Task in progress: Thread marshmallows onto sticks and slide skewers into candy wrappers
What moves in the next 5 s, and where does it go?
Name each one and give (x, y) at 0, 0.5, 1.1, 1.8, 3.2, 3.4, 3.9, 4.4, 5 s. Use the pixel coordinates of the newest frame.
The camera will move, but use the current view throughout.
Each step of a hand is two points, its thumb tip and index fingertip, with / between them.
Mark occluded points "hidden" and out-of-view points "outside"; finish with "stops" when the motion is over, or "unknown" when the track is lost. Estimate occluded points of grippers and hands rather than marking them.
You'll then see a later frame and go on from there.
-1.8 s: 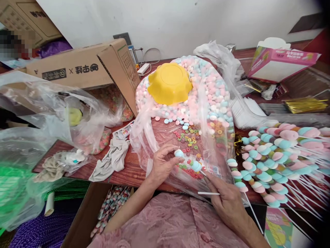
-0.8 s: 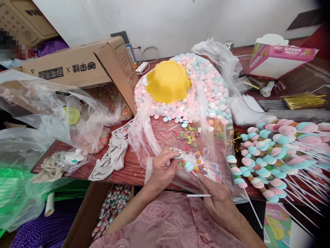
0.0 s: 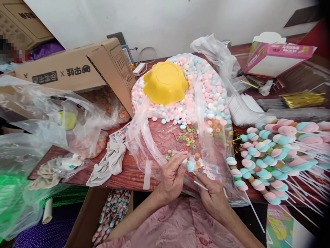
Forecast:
white stick skewer with marshmallows: (192, 169) (197, 172) (216, 168) (201, 170) (196, 174) (199, 172) (209, 167) (206, 168) (207, 169)
blue, white and pink marshmallow: (184, 161) (192, 165) (209, 158) (191, 162) (188, 164) (192, 163) (202, 158) (199, 160) (199, 162)
small candy ring: hidden hidden hidden (182, 150) (182, 159) (187, 159) (198, 154) (196, 157) (196, 158)
left hand: (185, 166)/(191, 155) (192, 169)/(196, 160) (183, 140)/(188, 140) (183, 153)/(181, 148) (181, 164)/(184, 161) (187, 164)/(190, 159) (164, 121)/(165, 125) (172, 122)/(174, 121) (178, 125)/(181, 125)
right hand: (198, 180)/(186, 174) (198, 177)/(187, 171) (213, 175)/(207, 177) (206, 178)/(195, 176) (199, 181)/(192, 183) (199, 180)/(191, 176) (207, 175)/(203, 173) (206, 177)/(200, 174) (207, 177)/(201, 179)

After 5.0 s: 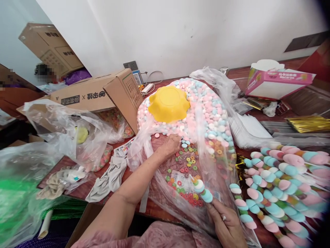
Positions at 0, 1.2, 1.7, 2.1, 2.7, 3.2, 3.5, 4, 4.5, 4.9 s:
white stick skewer with marshmallows: (207, 196) (195, 199) (192, 197) (193, 193) (197, 193) (188, 189) (196, 190) outside hidden hidden
blue, white and pink marshmallow: (199, 186) (186, 187) (184, 185) (186, 182) (188, 182) (180, 179) (187, 181) hidden hidden hidden
small candy ring: (196, 182) (182, 182) (181, 180) (182, 176) (185, 178) (177, 175) hidden hidden hidden hidden
pink and blue marshmallow: hidden (172, 173) (175, 173) (176, 172) (180, 174) (178, 174) (180, 172) hidden hidden hidden
left hand: (179, 143)/(183, 144) (174, 179)/(169, 167) (176, 179)/(175, 174) (176, 176)/(172, 163) (174, 172)/(179, 163) (182, 167)/(181, 173) (188, 173)/(185, 165) (173, 181)/(172, 170) (176, 165)/(178, 167) (183, 143)/(186, 145)
right hand: (207, 206)/(201, 207) (198, 211)/(189, 204) (193, 206)/(184, 205) (194, 203)/(186, 202) (200, 203)/(190, 197) (203, 209)/(190, 205) (217, 216)/(201, 199) outside (219, 222)/(218, 199) (211, 218)/(206, 209)

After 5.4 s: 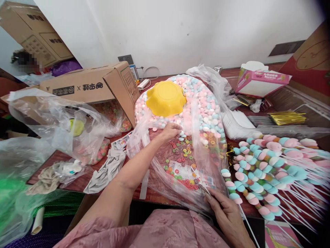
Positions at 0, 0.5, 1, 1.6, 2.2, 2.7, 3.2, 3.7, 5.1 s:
white stick skewer with marshmallows: (205, 188) (204, 186) (197, 185) (192, 187) (192, 187) (190, 190) (185, 191) (187, 188) (201, 182)
blue marshmallow: hidden hidden (181, 163) (176, 172) (174, 171) (173, 174) (174, 172) (176, 168) (199, 178)
left hand: (181, 134)/(183, 134) (182, 145)/(187, 143) (179, 164)/(180, 159) (178, 175)/(180, 169) (178, 176)/(173, 167) (178, 180)/(173, 171) (176, 177)/(177, 175) (178, 173)/(177, 165) (171, 148)/(171, 146)
right hand: (208, 196)/(202, 190) (207, 196)/(202, 191) (200, 193)/(195, 187) (202, 197)/(194, 190) (202, 199)/(194, 192) (205, 203)/(194, 194) (190, 201)/(181, 196) (189, 196)/(183, 200) (202, 190)/(202, 197)

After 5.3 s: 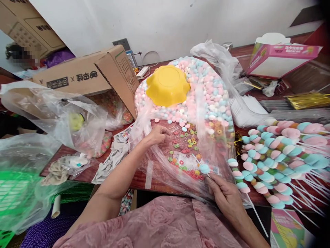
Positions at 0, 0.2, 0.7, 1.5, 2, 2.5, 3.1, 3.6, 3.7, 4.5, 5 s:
white stick skewer with marshmallows: (207, 173) (206, 173) (207, 175) (202, 174) (199, 181) (212, 172) (210, 173) (209, 173) (210, 173) (200, 173) (200, 174)
blue marshmallow: (204, 168) (204, 169) (205, 170) (199, 170) (196, 178) (211, 168) (208, 169) (208, 169) (208, 170) (198, 171) (199, 171)
small candy ring: hidden hidden hidden (185, 157) (183, 169) (207, 163) (204, 165) (204, 165) (204, 165) (193, 166) (194, 168)
pink, white and blue marshmallow: hidden hidden hidden hidden hidden hidden (182, 125) (182, 125) (182, 125) (175, 149) (179, 155)
left hand: (171, 138)/(171, 138) (174, 139)/(176, 140) (180, 139)/(184, 141) (185, 160)/(187, 156) (186, 171)/(184, 167) (194, 147)/(195, 134) (181, 124)/(180, 128) (180, 128)/(183, 127) (180, 128)/(182, 127) (179, 153)/(177, 144) (181, 159)/(179, 149)
right hand: (208, 180)/(206, 186) (207, 180)/(205, 185) (207, 181)/(206, 185) (205, 183)/(197, 176) (208, 189)/(197, 181) (211, 181)/(207, 176) (210, 181)/(205, 179) (210, 181)/(205, 177) (210, 181)/(205, 177) (204, 182)/(198, 177) (206, 183)/(198, 177)

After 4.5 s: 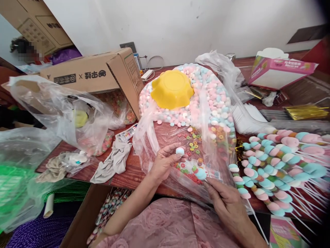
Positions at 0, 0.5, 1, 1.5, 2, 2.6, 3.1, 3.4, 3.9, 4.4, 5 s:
white stick skewer with marshmallows: (203, 177) (203, 178) (196, 179) (196, 177) (200, 178) (212, 176) (214, 176) (209, 178) (211, 175) (213, 177) (216, 178)
blue marshmallow: (201, 174) (202, 175) (195, 176) (194, 173) (199, 176) (211, 174) (213, 175) (208, 177) (210, 174) (213, 177) (215, 177)
small candy ring: (196, 169) (196, 171) (190, 170) (189, 168) (198, 171) (209, 170) (210, 171) (204, 173) (206, 170) (209, 173) (212, 173)
pink, white and blue marshmallow: (180, 152) (183, 157) (186, 157) (186, 161) (197, 167) (206, 166) (207, 166) (201, 168) (202, 165) (205, 168) (209, 169)
left hand: (183, 156)/(181, 146) (186, 162)/(184, 151) (187, 162)/(187, 156) (183, 161)/(185, 156) (195, 171)/(200, 166) (178, 149)/(182, 144) (179, 147)/(182, 149) (182, 149)/(183, 147) (179, 151)/(180, 148) (173, 141)/(176, 142) (184, 135)/(186, 139)
right hand: (207, 186)/(201, 181) (208, 187)/(200, 181) (199, 189)/(192, 192) (200, 184)/(192, 181) (202, 188)/(195, 183) (212, 183)/(207, 183) (213, 184)/(208, 183) (209, 185)/(205, 188) (212, 184)/(209, 186) (215, 186)/(211, 186) (216, 186)/(214, 185)

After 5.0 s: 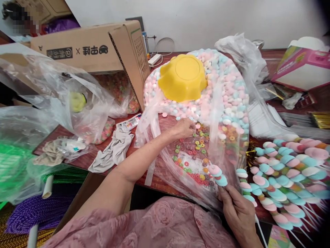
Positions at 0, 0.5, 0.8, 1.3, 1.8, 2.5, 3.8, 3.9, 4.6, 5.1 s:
white stick skewer with marshmallows: (221, 181) (221, 181) (225, 182) (221, 182) (214, 181) (207, 178) (217, 178) (218, 178) (232, 185) (214, 182)
blue marshmallow: (221, 180) (220, 180) (225, 180) (220, 180) (213, 181) (206, 177) (217, 177) (218, 178) (232, 184) (214, 181)
small candy ring: (218, 176) (217, 176) (222, 175) (216, 175) (209, 176) (203, 174) (214, 174) (214, 174) (229, 180) (209, 176)
pink, white and blue marshmallow: (215, 171) (215, 170) (219, 169) (211, 170) (205, 170) (199, 169) (210, 169) (211, 169) (226, 174) (204, 172)
green candy ring: hidden hidden (203, 145) (201, 157) (201, 162) (196, 166) (206, 165) (206, 165) (221, 169) (199, 166)
blue and white marshmallow: hidden hidden hidden hidden hidden hidden hidden hidden (198, 140) (192, 158)
left hand: (191, 132)/(193, 136) (193, 138)/(195, 139) (203, 146)/(200, 145) (205, 163)/(199, 157) (201, 165)/(199, 160) (198, 166)/(198, 162) (186, 117)/(187, 117) (189, 118)/(189, 119) (203, 145)/(199, 137) (199, 167)/(191, 156)
right hand: (221, 190)/(218, 188) (219, 189)/(216, 187) (222, 190)/(219, 192) (224, 192)/(215, 188) (217, 190)/(211, 191) (210, 187)/(203, 180) (220, 187)/(215, 181) (220, 187)/(215, 180) (229, 190)/(223, 185) (220, 192)/(213, 183)

